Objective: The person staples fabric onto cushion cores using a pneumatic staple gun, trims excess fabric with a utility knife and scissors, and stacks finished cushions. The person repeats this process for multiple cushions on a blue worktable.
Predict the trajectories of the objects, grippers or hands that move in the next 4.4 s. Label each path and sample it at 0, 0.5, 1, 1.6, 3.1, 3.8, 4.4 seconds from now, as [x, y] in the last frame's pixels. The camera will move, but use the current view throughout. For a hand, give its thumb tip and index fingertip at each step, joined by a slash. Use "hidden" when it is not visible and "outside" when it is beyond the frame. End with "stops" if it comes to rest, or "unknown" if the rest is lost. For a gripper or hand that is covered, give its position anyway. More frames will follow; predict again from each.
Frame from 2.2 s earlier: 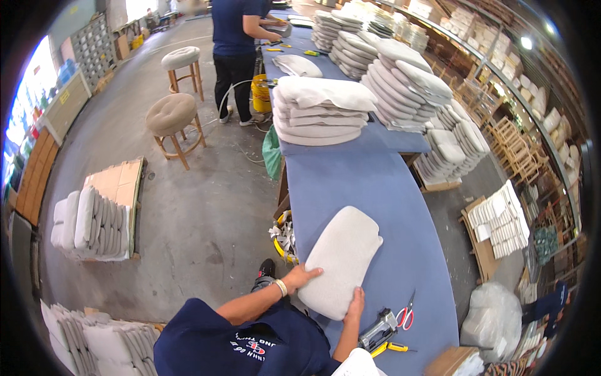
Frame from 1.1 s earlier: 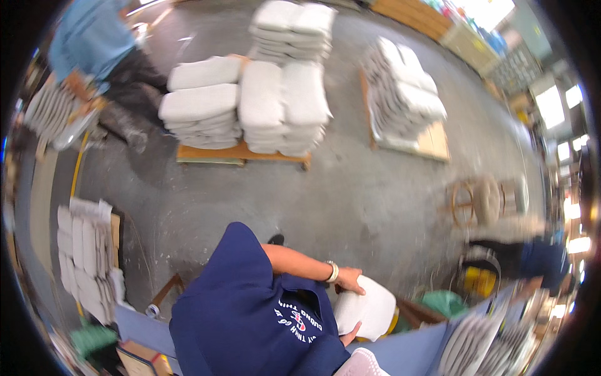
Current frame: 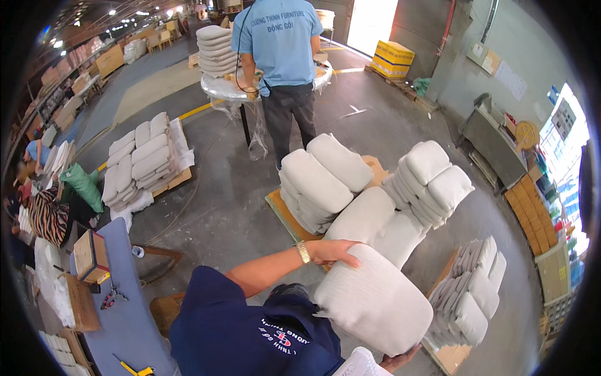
light grey upholstered cushion: [374, 299] [343, 285] [378, 238] [389, 228] hidden hidden hidden
left hand: [361, 264]/[369, 255] [317, 241]/[310, 245] [344, 183]/[341, 181] [308, 244]/[303, 246] [350, 362]/[349, 359] outside unknown
right hand: [419, 344]/[415, 333] [390, 312]/[383, 312] [431, 257]/[428, 258] [352, 319]/[349, 323] [270, 370]/[269, 368] outside unknown

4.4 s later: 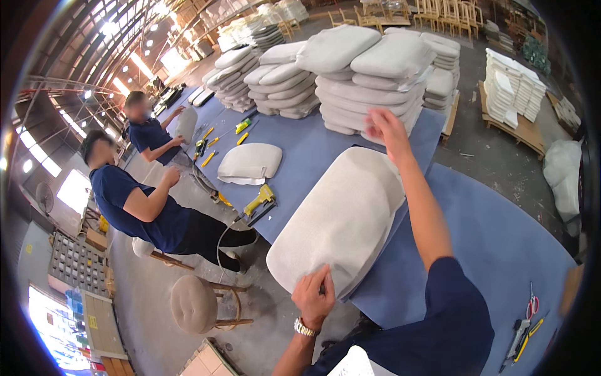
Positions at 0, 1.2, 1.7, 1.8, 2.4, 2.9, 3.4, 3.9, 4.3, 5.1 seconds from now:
light grey cushion with open fabric cover: [393, 56] [457, 105] [485, 329] [481, 336] [460, 373] [464, 333] [474, 320] [499, 320] [505, 330] [504, 324]
silver pneumatic staple gun: [517, 340] [517, 340] [517, 340] [517, 340] [517, 340] [517, 340] [523, 328] hidden hidden hidden
left hand: [326, 275]/[326, 267] [324, 286]/[324, 277] [314, 360]/[315, 354] [313, 361]/[313, 355] [403, 358]/[416, 358] [435, 350]/[433, 336] [467, 317]/[450, 305] [484, 344]/[481, 328] [504, 338]/[502, 324] [504, 337]/[498, 325]
right hand: [374, 113]/[368, 113] [501, 131]/[492, 130] [514, 330]/[526, 330] [510, 341]/[519, 341] outside outside/[482, 371] [500, 339]/[509, 334] [533, 334]/[539, 333] [516, 309]/[525, 295] [523, 340]/[523, 336]

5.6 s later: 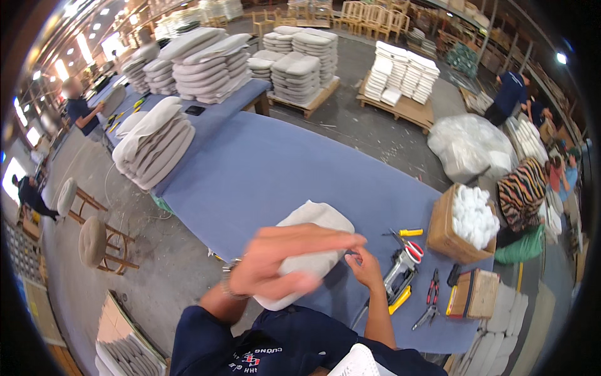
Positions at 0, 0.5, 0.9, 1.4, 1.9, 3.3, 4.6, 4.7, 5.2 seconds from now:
light grey cushion with open fabric cover: [308, 252] [308, 252] [308, 252] [308, 252] [308, 252] [290, 256] [351, 258] [365, 260] [401, 229]
left hand: [330, 273]/[351, 241] outside/[372, 364] outside/[456, 375] unknown
right hand: [346, 258]/[351, 246] [318, 301]/[323, 289] [328, 288]/[333, 276] [332, 288]/[337, 277] [330, 284]/[334, 272] [317, 264]/[310, 271] [363, 239]/[366, 196] [360, 250]/[368, 205] [346, 227]/[363, 205]

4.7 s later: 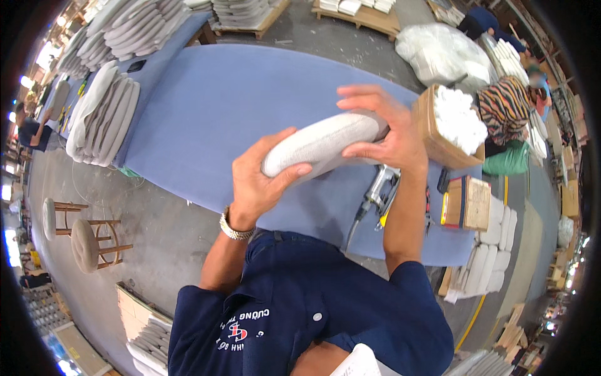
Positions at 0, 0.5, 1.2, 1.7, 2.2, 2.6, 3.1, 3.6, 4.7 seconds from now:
light grey cushion with open fabric cover: [324, 146] [324, 143] [289, 130] [251, 138] [244, 164] [248, 190] [313, 148] [305, 156] [278, 178]
left hand: [311, 170]/[290, 131] [325, 114]/[316, 104] [269, 109]/[246, 101] [203, 83]/[221, 99] [168, 108]/[190, 122] [152, 184]/[175, 187] [288, 189]/[279, 152] [278, 140]/[287, 113] [285, 152]/[269, 121]
right hand: [341, 156]/[341, 101] [319, 130]/[336, 103] [278, 114]/[286, 91] [255, 147]/[257, 112] [311, 186]/[310, 174] [344, 145]/[321, 157] [382, 61]/[323, 71] [359, 71]/[319, 65] [282, 101]/[277, 103]

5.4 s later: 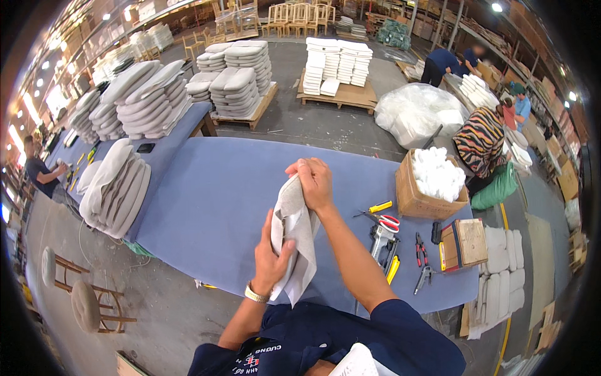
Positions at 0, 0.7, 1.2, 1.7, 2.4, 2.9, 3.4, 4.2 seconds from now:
light grey cushion with open fabric cover: [294, 235] [301, 234] [300, 235] [296, 217] [289, 201] [293, 200] [306, 201] [311, 206]
silver pneumatic staple gun: [383, 243] [383, 243] [383, 243] [383, 243] [383, 243] [383, 243] [383, 243] [388, 258]
left hand: [289, 240]/[274, 213] [284, 182]/[301, 189] [295, 186]/[308, 192] [301, 181]/[304, 183] [279, 179]/[290, 185] [283, 176]/[295, 178] [319, 181]/[327, 180] [327, 193]/[330, 175]
right hand: [301, 162]/[291, 174] [320, 149]/[309, 162] [313, 196]/[318, 179] [313, 173]/[315, 175] [299, 177]/[297, 183] [307, 182]/[305, 189] [318, 190]/[321, 197] [380, 261]/[396, 250]

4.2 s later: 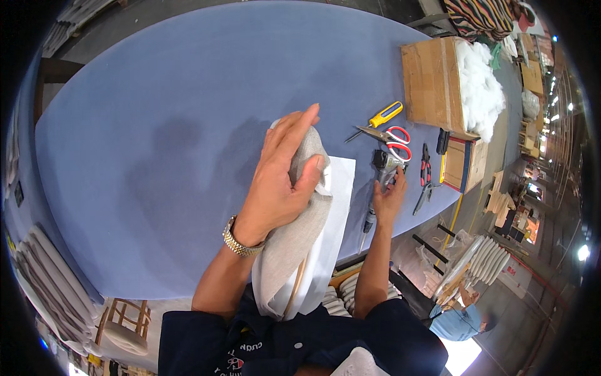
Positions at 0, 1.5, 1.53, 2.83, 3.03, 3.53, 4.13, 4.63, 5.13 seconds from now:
light grey cushion with open fabric cover: [300, 226] [287, 219] [287, 217] [288, 217] [287, 216] [288, 223] [277, 224] [297, 354] outside
silver pneumatic staple gun: [386, 176] [384, 192] [384, 190] [373, 190] [372, 190] [374, 182] [370, 185] [356, 225] [356, 225]
left hand: [317, 162]/[314, 110] [321, 179]/[323, 112] [320, 176]/[323, 111] [332, 105]/[316, 135] [331, 103]/[310, 133] [332, 101]/[314, 129] [263, 70]/[283, 109] outside/[387, 296] outside
right hand: [378, 182]/[399, 168] [378, 210]/[353, 144] [378, 206]/[352, 142] [368, 196]/[340, 135] [367, 192]/[338, 133] [367, 190]/[341, 129] [357, 202]/[369, 168] outside outside

